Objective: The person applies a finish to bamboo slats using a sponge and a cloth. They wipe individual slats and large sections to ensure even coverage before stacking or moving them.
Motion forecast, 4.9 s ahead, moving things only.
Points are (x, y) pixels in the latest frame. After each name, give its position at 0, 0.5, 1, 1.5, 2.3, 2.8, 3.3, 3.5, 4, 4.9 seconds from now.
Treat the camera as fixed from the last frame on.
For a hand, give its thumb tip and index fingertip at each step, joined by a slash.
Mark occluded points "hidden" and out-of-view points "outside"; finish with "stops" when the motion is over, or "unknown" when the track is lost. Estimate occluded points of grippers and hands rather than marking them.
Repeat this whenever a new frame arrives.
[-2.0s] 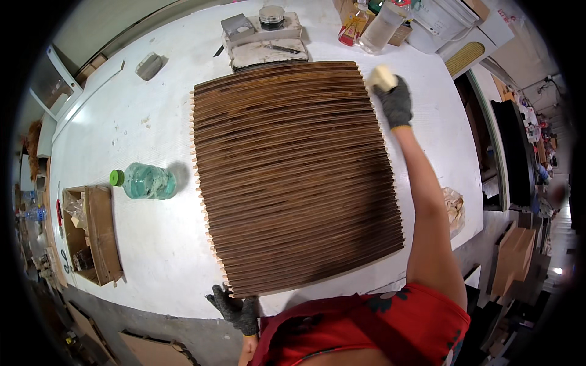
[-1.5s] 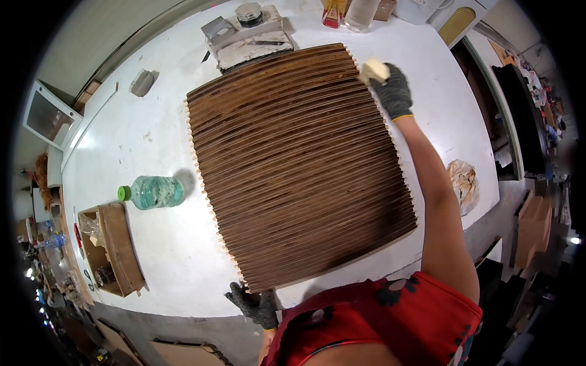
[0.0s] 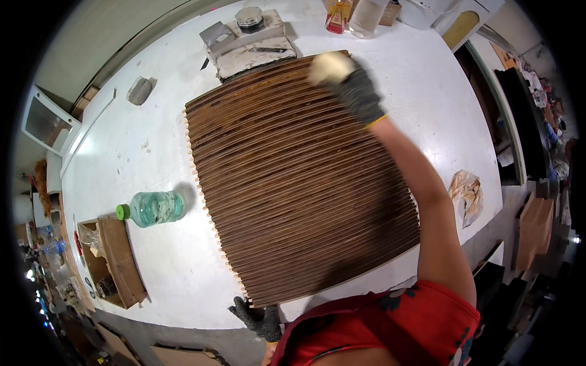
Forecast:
pale yellow sponge block: (329, 69) (336, 46) (286, 267) (340, 181) (290, 279) (326, 170) (341, 116) (321, 296) (347, 251) (429, 169)
left hand: (272, 302)/(240, 300) (272, 305)/(239, 303) (267, 302)/(235, 299) (264, 300)/(235, 297) (266, 298)/(236, 293) (270, 297)/(241, 294) (271, 293)/(238, 290) (272, 297)/(235, 297) (292, 290)/(257, 283) (293, 287)/(257, 282)
right hand: (320, 80)/(328, 67) (331, 54)/(340, 45) (297, 258)/(284, 246) (341, 197)/(345, 172) (301, 278)/(287, 269) (324, 183)/(327, 163) (337, 126)/(340, 112) (329, 277)/(315, 272) (355, 246)/(353, 227) (419, 179)/(427, 163)

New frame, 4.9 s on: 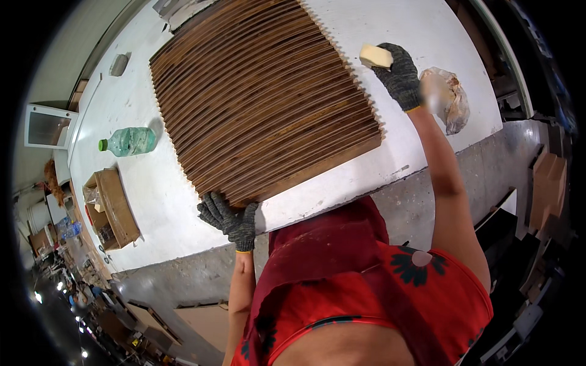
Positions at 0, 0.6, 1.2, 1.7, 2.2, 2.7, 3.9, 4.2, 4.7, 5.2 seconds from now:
pale yellow sponge block: (375, 57) (386, 71) (354, 108) (384, 101) (394, 111) (325, 172) (406, 117) (233, 209) (338, 46) (197, 132)
right hand: (365, 69)/(371, 51) (370, 88)/(377, 70) (345, 125)/(349, 103) (370, 115)/(380, 94) (387, 121)/(392, 106) (331, 174)/(327, 160) (395, 128)/(403, 108) (241, 214)/(227, 199) (331, 56)/(337, 38) (204, 141)/(192, 127)

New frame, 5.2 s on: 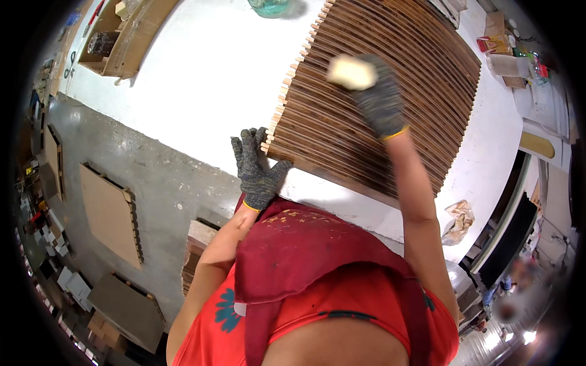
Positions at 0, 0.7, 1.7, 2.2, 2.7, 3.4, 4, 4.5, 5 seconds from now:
pale yellow sponge block: (352, 72) (450, 153) (355, 164) (299, 166) (426, 61) (376, 18) (472, 71) (355, 32) outside
left hand: (291, 161)/(250, 131) (284, 161)/(250, 131) (276, 162)/(250, 130) (279, 158)/(248, 131) (286, 165)/(254, 133) stops
right hand: (346, 86)/(354, 64) (445, 154)/(457, 148) (364, 166)/(367, 147) (308, 165)/(298, 147) (419, 68)/(427, 59) (365, 31)/(374, 15) (466, 72)/(475, 70) (352, 45)/(361, 26) (393, 1)/outside

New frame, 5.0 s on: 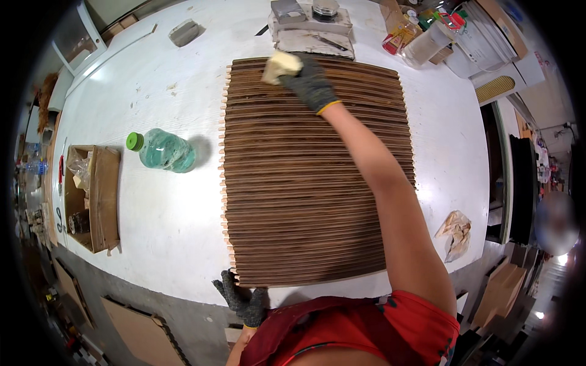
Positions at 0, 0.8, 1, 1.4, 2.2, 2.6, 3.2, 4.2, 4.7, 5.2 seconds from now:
pale yellow sponge block: (282, 67) (311, 160) (425, 117) (367, 170) (419, 175) (434, 170) (413, 172) (408, 239) (338, 279) (169, 246)
left hand: (264, 285)/(229, 273) (257, 284)/(222, 274) (261, 282)/(227, 270) (256, 282)/(222, 270) (250, 279)/(217, 267) (250, 280)/(217, 268) (251, 278)/(220, 266) (283, 299)/(252, 281) (333, 301)/(310, 273) (161, 264)/(162, 254)
right hand: (279, 79)/(287, 63) (315, 164)/(317, 149) (419, 122)/(430, 116) (366, 178)/(368, 167) (409, 184)/(424, 169) (422, 176)/(436, 165) (407, 177)/(418, 166) (408, 253)/(410, 235) (353, 290)/(351, 262) (445, 217)/(454, 212)

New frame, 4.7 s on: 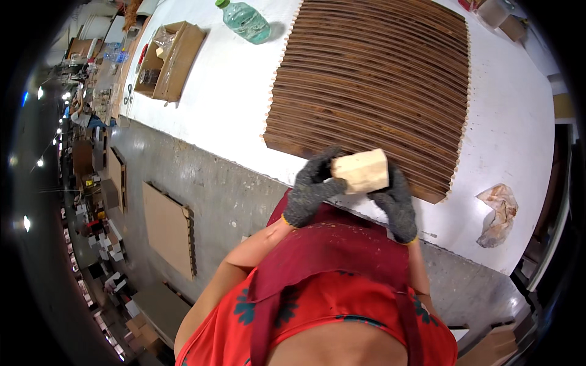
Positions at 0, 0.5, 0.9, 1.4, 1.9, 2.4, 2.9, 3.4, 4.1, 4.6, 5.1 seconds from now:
pale yellow sponge block: (361, 171) (220, 103) (292, 98) (273, 134) outside outside (316, 49) (324, 105) (325, 72) outside outside
left hand: (345, 187)/(335, 149) (207, 114)/(212, 110) (272, 112)/(271, 87) (289, 167)/(261, 124) (292, 151)/(266, 120) (293, 153)/(269, 121) (290, 155)/(267, 122) (291, 152)/(268, 123) (296, 153)/(270, 122) (292, 159)/(271, 127) (291, 159)/(268, 128)
right hand: (372, 195)/(382, 165) (494, 195)/(505, 197) (395, 172)/(418, 143) (283, 142)/(278, 119) (376, 4)/(389, 2) (391, 1)/outside (319, 55)/(316, 42) (327, 116)/(331, 93) (314, 87)/(326, 71) outside outside

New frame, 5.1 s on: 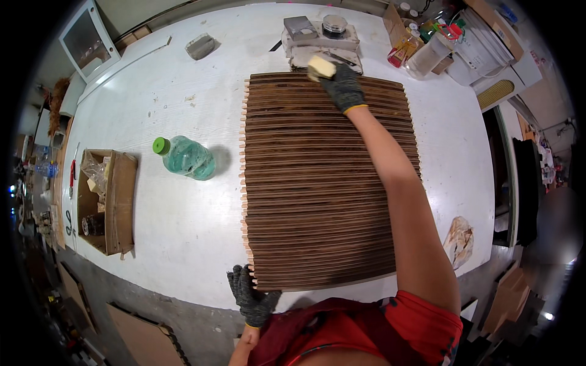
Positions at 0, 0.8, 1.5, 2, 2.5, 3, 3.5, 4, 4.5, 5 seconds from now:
pale yellow sponge block: (320, 68) (430, 134) (276, 286) (175, 233) (175, 250) stops
stained white cloth: (460, 241) (460, 241) (460, 241) (462, 234) (435, 256) (350, 274) (394, 247) (398, 244) (247, 242) (434, 215)
left hand: (280, 290)/(247, 270) (276, 289)/(241, 269) (274, 295)/(254, 267) (164, 234)/(158, 227) (247, 283)/(213, 259) (282, 277)/(246, 251) (271, 277)/(242, 249) (271, 277)/(242, 237) (274, 281)/(259, 241) (255, 274)/(231, 234)
right hand: (321, 76)/(326, 66) (428, 140)/(433, 136) (284, 305)/(283, 273) (461, 237)/(472, 235) (440, 268)/(446, 262) (332, 286)/(333, 274) (375, 264)/(375, 259) (393, 239)/(407, 218) (238, 264)/(228, 249) (441, 213)/(443, 205)

